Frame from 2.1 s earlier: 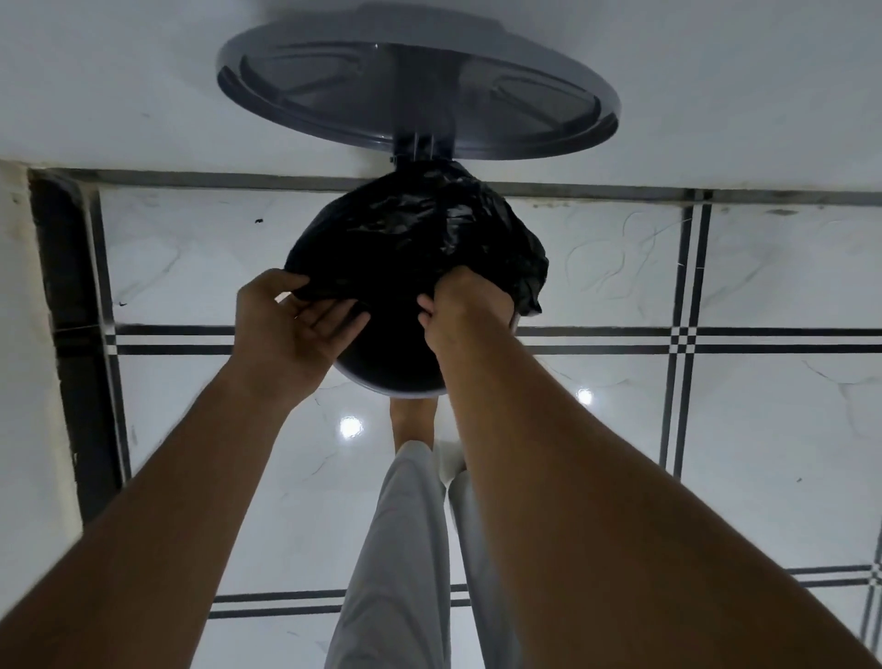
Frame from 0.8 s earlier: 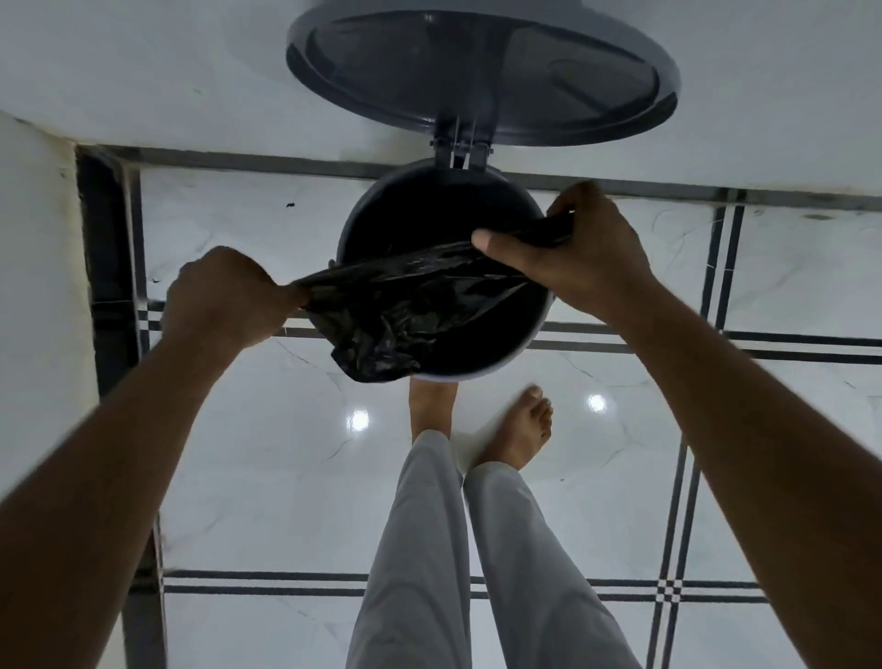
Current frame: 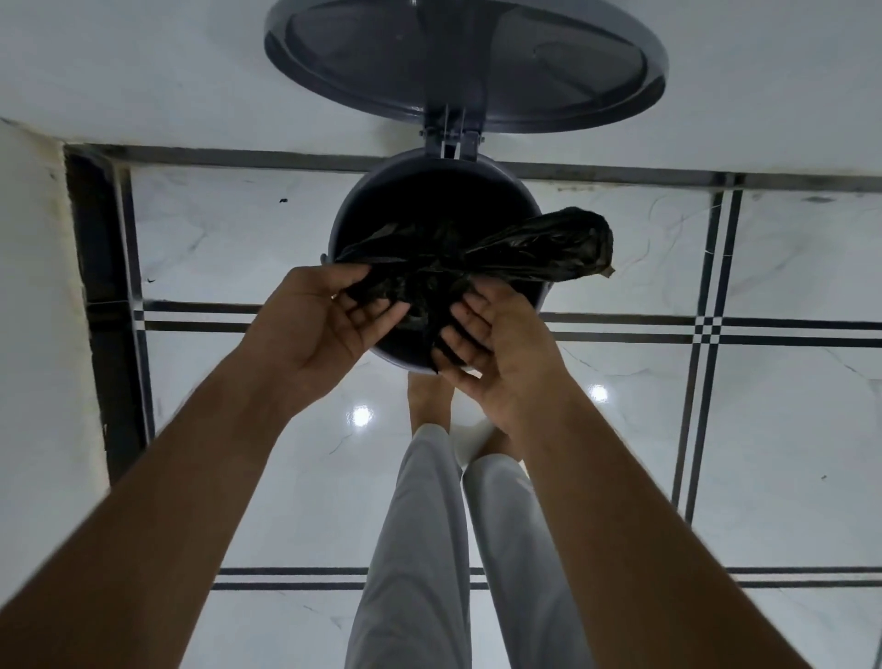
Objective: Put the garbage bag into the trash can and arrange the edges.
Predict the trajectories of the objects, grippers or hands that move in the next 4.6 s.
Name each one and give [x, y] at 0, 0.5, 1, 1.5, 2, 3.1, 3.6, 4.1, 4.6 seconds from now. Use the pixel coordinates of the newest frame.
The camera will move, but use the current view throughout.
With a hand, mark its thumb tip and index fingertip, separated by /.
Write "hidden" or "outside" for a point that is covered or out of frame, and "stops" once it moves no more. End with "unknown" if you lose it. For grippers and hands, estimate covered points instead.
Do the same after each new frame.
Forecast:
black garbage bag: [448, 269] [448, 273] [443, 270] [438, 279] [443, 300] [433, 247] [445, 267] [443, 262] [448, 257]
left hand: [372, 277]/[384, 271] [398, 313]/[398, 287] [326, 268]/[346, 263] [323, 236]/[342, 237] [328, 226]/[353, 235] [304, 241]/[333, 271] [342, 346]/[371, 329] [363, 345]/[348, 352] [364, 274]/[353, 256]
right hand: [467, 275]/[451, 296] [486, 303]/[480, 304] [550, 313]/[586, 268] [500, 238]/[498, 257] [542, 193]/[534, 214] [558, 267]/[553, 304] [542, 310]/[535, 308] [521, 344]/[524, 348] [561, 274]/[570, 267]

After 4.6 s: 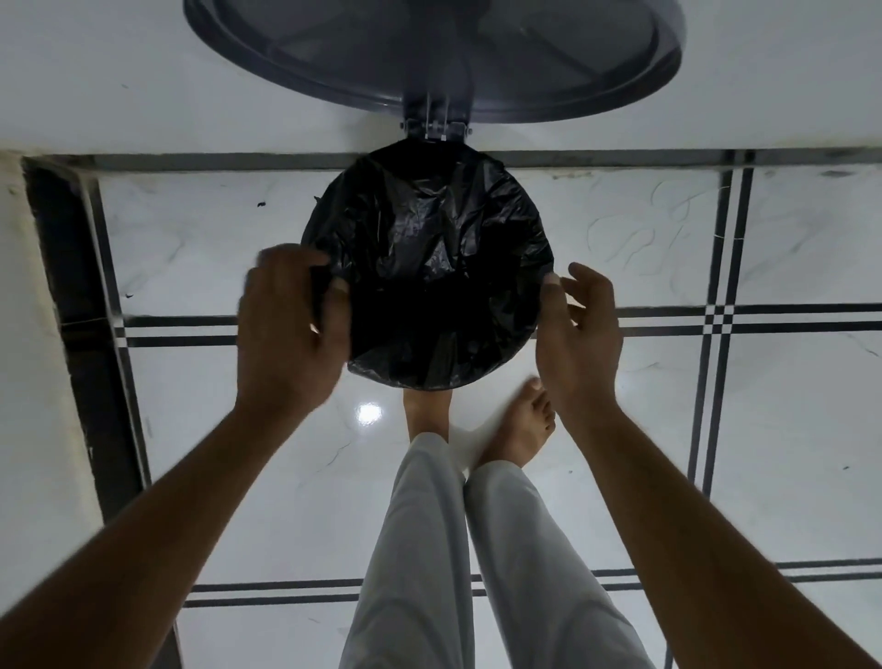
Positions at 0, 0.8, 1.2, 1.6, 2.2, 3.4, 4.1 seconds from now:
black garbage bag: [430, 265] [429, 248] [430, 242] [430, 243] [428, 290] [431, 294] [396, 203]
left hand: [337, 288]/[324, 269] [460, 306]/[437, 295] [451, 273]/[443, 264] [455, 280]/[440, 273] [347, 348]/[347, 340] [318, 303]/[317, 321] [262, 150]/[291, 139]
right hand: [556, 278]/[567, 268] [533, 292]/[549, 275] [534, 288]/[544, 274] [533, 287]/[546, 272] [530, 335]/[517, 360] [565, 294]/[575, 274] [554, 125]/[544, 156]

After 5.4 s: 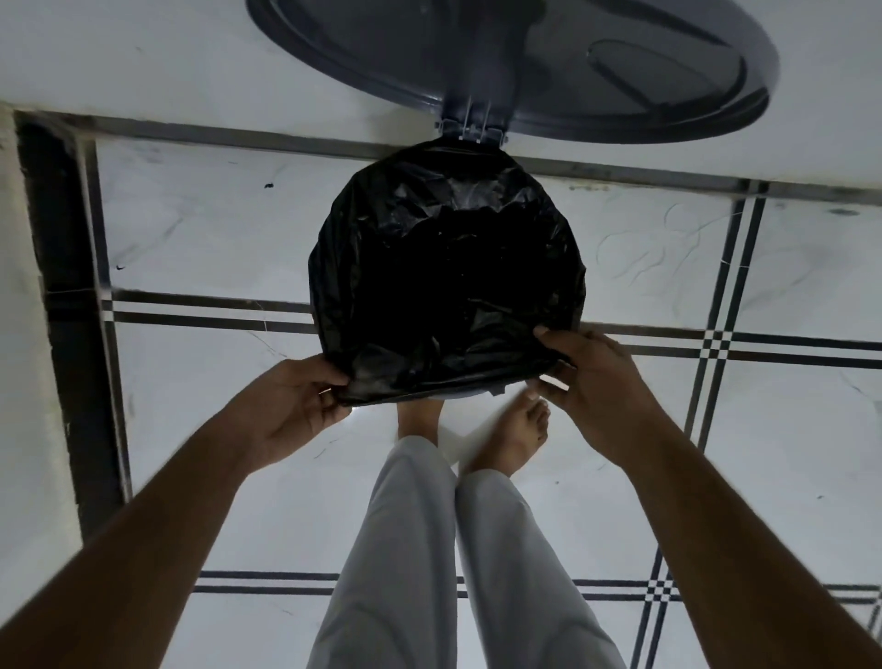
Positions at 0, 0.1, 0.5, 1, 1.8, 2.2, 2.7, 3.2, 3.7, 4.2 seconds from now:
black garbage bag: [445, 273] [442, 275] [447, 280] [458, 277] [481, 290] [485, 289] [488, 271] [490, 263] [519, 294] [519, 294]
left hand: [351, 384]/[364, 366] [362, 386]/[373, 370] [376, 382]/[367, 381] [340, 374]/[353, 380] [319, 343]/[336, 329] [290, 256]/[340, 273] [342, 153]/[362, 203] [304, 191]/[318, 209] [329, 358]/[369, 374] unknown
right hand: [540, 336]/[539, 337] [535, 356]/[535, 351] [527, 370]/[525, 376] [541, 358]/[542, 350] [576, 276]/[601, 270] [556, 254]/[561, 247] [565, 185]/[552, 205] [582, 234]/[610, 253] [575, 321]/[542, 344] unknown

